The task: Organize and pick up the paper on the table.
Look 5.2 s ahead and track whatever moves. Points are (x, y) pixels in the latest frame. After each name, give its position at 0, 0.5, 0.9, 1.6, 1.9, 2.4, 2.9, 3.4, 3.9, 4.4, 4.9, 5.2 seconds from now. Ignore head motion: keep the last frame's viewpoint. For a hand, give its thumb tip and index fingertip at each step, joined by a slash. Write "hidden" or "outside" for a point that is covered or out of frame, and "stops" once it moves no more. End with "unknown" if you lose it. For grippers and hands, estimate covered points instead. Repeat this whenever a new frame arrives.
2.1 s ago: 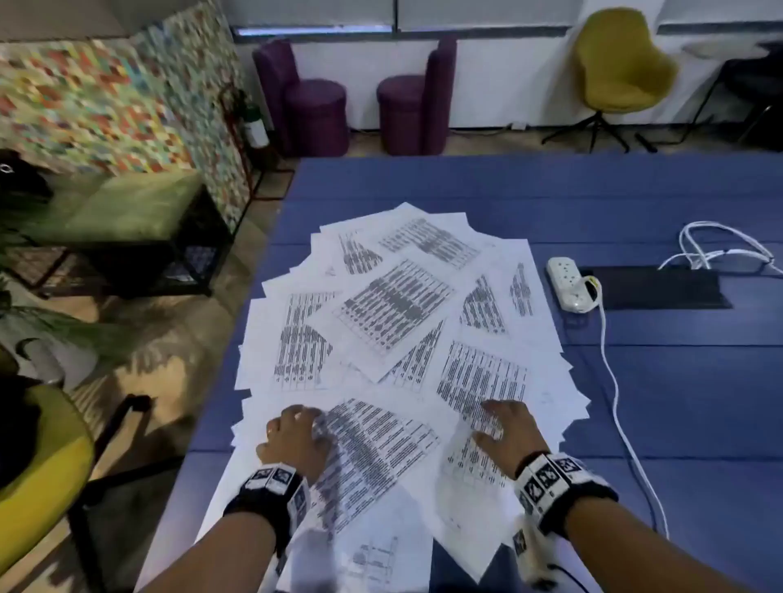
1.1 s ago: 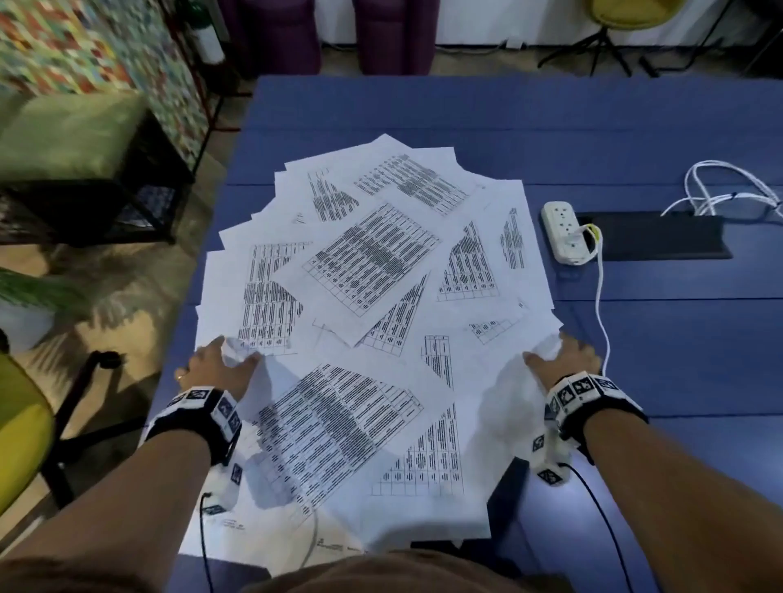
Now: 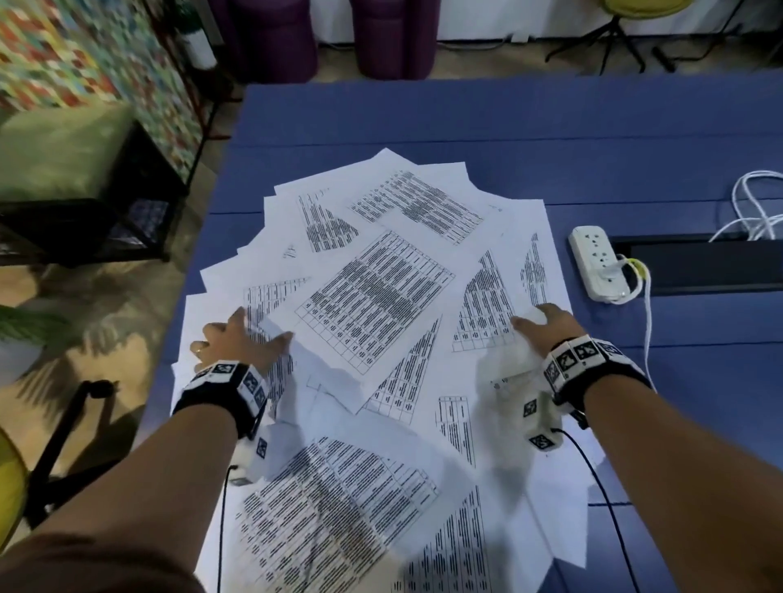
stack of printed paper sheets: (374, 301) (403, 311) (432, 331) (436, 389) (413, 433) (416, 462) (395, 464) (398, 452) (390, 441) (373, 448) (372, 429) (384, 424)
printed paper sheet: (417, 205) (417, 205) (417, 205) (417, 205) (417, 205) (417, 205) (417, 205) (417, 205) (366, 269) (341, 258) stops
left hand: (289, 333)/(239, 310) (341, 364)/(311, 325) (366, 388)/(348, 362) (291, 393)/(258, 358) (307, 417)/(285, 383) (311, 398)/(296, 395) (323, 397)/(301, 390) (328, 406)/(310, 381) (326, 392)/(310, 391) (315, 376)/(302, 386) (300, 381)/(289, 377) (309, 374)/(301, 388)
right hand: (514, 318)/(536, 310) (465, 329)/(492, 339) (474, 339)/(499, 343) (505, 364)/(509, 363) (490, 378)/(499, 363) (511, 382)/(523, 377) (469, 381)/(467, 377) (457, 300)/(474, 294) (448, 276)/(459, 279) (451, 454)/(480, 464) (519, 284)/(547, 264) (521, 280)/(550, 275)

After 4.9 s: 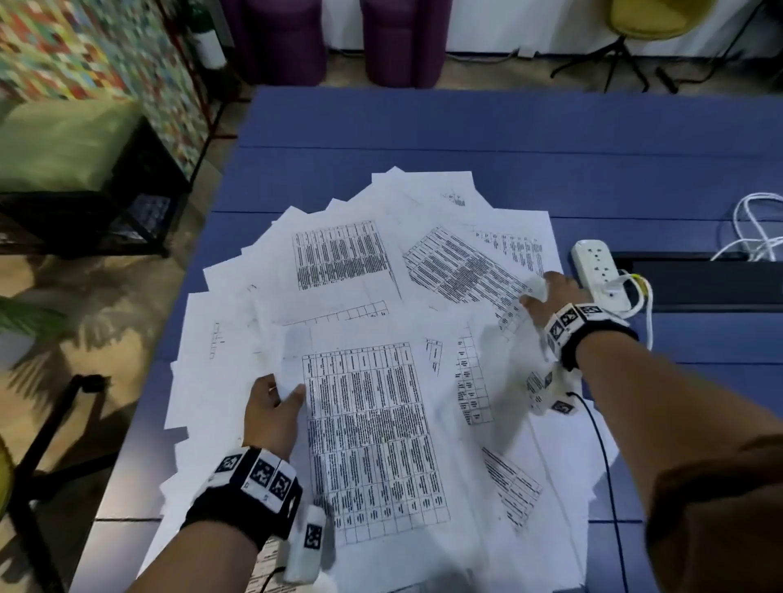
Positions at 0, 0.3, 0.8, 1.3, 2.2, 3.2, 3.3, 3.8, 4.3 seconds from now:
stack of printed paper sheets: (371, 435) (381, 432) (382, 434) (396, 412) (401, 430) (393, 434) (389, 438) (398, 451) (400, 437)
printed paper sheet: hidden hidden hidden hidden hidden (521, 351) (515, 351) (532, 296) (396, 389)
left hand: (299, 384)/(287, 379) (308, 377)/(300, 391) (308, 375)/(294, 385) (321, 386)/(301, 365) (323, 405)/(304, 374) (315, 380)/(291, 374) (315, 376)/(292, 372) (315, 365)/(295, 370) (335, 362)/(307, 362)
right hand: (521, 296)/(550, 276) (523, 292)/(552, 287) (533, 304)/(539, 304) (532, 400)/(519, 396) (548, 329)/(548, 332) (464, 447)/(465, 447) (452, 452)/(457, 450) (483, 450)/(482, 445) (400, 525)/(408, 512)

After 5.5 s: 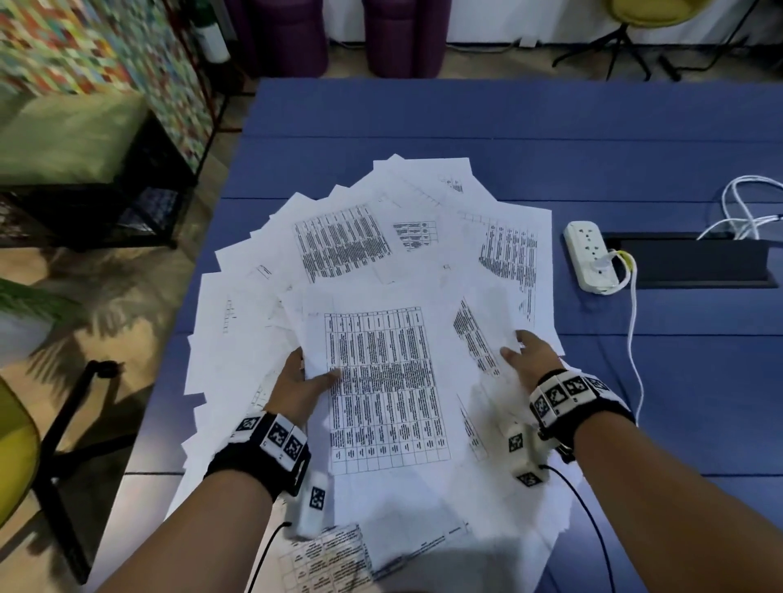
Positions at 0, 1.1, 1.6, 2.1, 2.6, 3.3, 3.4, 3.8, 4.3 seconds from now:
stack of printed paper sheets: (384, 386) (370, 386) (376, 450) (375, 420) (376, 417) (372, 415) (379, 407) (372, 413) (383, 418)
few printed paper sheets: hidden (469, 174) (437, 321) (449, 356) (425, 385) (421, 370) (415, 366) (372, 410) (383, 414)
left hand: (340, 371)/(320, 345) (321, 359)/(305, 355) (285, 339)/(318, 353) (317, 387)/(298, 348) (312, 366)/(303, 345) (301, 343)/(311, 352) (308, 343)/(312, 349) (330, 377)/(303, 352) (336, 368)/(299, 335)
right hand: (500, 348)/(511, 339) (582, 197)/(580, 197) (520, 338)/(526, 329) (541, 380)/(535, 367) (483, 330)/(473, 323) (445, 331)/(458, 311) (452, 337)/(468, 308) (446, 330)/(468, 319) (435, 318)/(430, 309)

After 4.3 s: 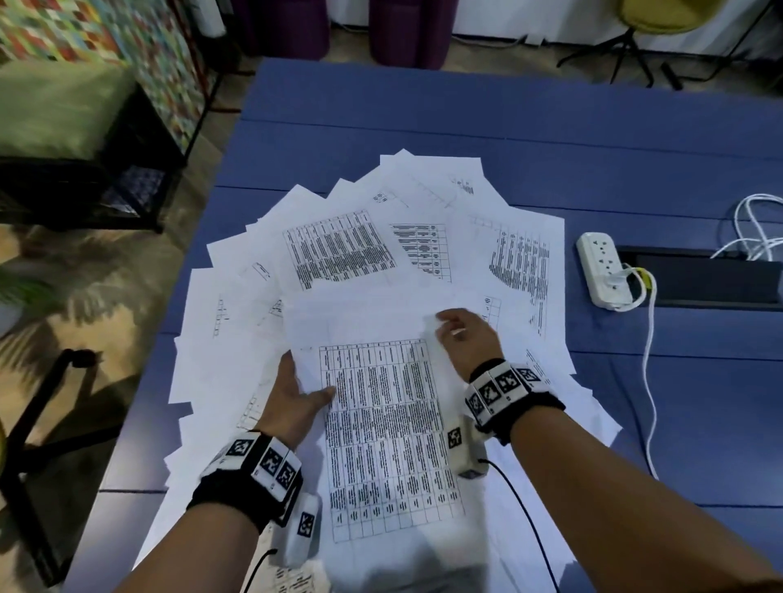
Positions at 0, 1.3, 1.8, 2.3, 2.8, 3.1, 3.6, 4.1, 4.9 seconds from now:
stack of printed paper sheets: (385, 434) (388, 440) (377, 428) (382, 407) (377, 399) (368, 394) (381, 400) (382, 393) (370, 384)
printed paper sheet: (339, 252) (339, 252) (339, 252) (339, 252) (343, 188) (414, 133) (384, 390) hidden hidden
printed paper sheet: hidden (490, 228) (368, 376) (382, 405) (376, 393) (368, 378) hidden hidden hidden
left hand: (337, 379)/(297, 341) (320, 362)/(300, 351) (344, 369)/(319, 352) (343, 416)/(331, 358) (337, 400)/(326, 360) (325, 381)/(310, 351) (349, 397)/(303, 347) (336, 403)/(290, 391) (295, 400)/(287, 413)
right hand: (443, 330)/(439, 319) (538, 195)/(553, 165) (437, 457)/(447, 444) (401, 269)/(427, 258) (391, 164)/(399, 158) (487, 128)/(498, 132) (443, 387)/(448, 381) (488, 442)/(512, 427) (550, 401)/(531, 393)

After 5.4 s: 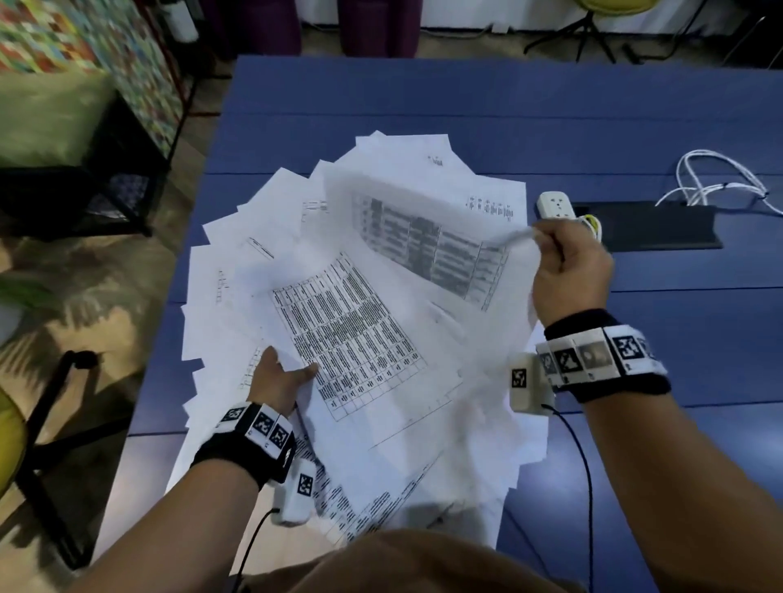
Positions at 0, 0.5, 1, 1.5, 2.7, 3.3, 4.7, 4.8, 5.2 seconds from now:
stack of printed paper sheets: (349, 340) (347, 342) (354, 350) (364, 360) (374, 340) (335, 360) (376, 321) (382, 317) (385, 320)
few printed paper sheets: (428, 245) (458, 211) (358, 248) (393, 324) (396, 321) hidden hidden hidden hidden
right hand: (547, 234)/(533, 230) (576, 248)/(571, 247) (459, 283)/(450, 273) (498, 361)/(492, 352) (309, 394)/(323, 379) (337, 283)/(341, 290) (443, 315)/(471, 293) (462, 308)/(482, 294) (489, 337)/(493, 323)

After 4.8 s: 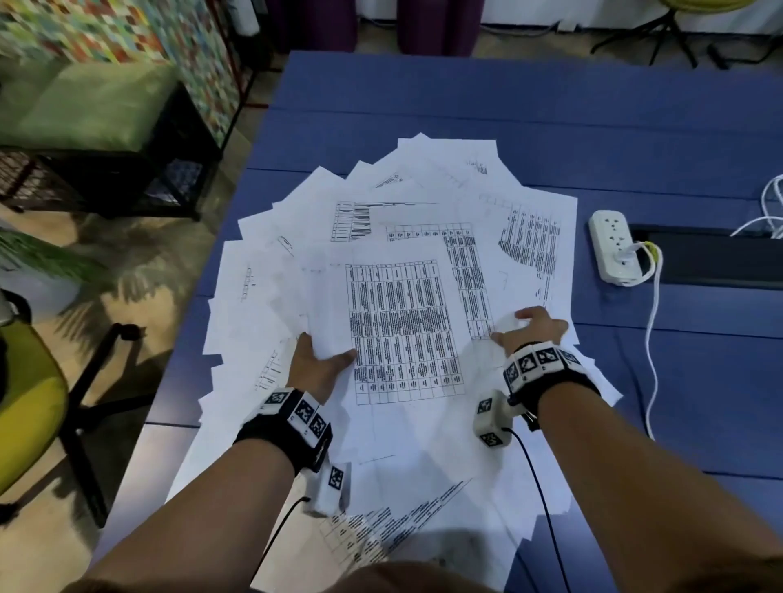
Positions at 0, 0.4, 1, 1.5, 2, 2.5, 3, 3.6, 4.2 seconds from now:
stack of printed paper sheets: (404, 333) (407, 336) (406, 336) (412, 333) (468, 332) (496, 359) (481, 365) (445, 373) (431, 387)
printed paper sheet: hidden hidden hidden hidden hidden (329, 320) (418, 244) (454, 365) (434, 387)
left hand: (355, 350)/(330, 334) (354, 350)/(335, 335) (377, 356)/(353, 316) (370, 333)/(355, 307) (360, 405)/(347, 383) (231, 323)/(236, 323) (325, 305)/(322, 302) (339, 353)/(320, 355) (348, 352)/(321, 359)
right hand: (491, 331)/(515, 318) (518, 366)/(524, 351) (489, 325)/(509, 322) (473, 338)/(491, 320) (499, 354)/(540, 352) (535, 379)/(567, 382) (506, 344)/(525, 356) (492, 375)/(514, 363) (486, 361)/(515, 349)

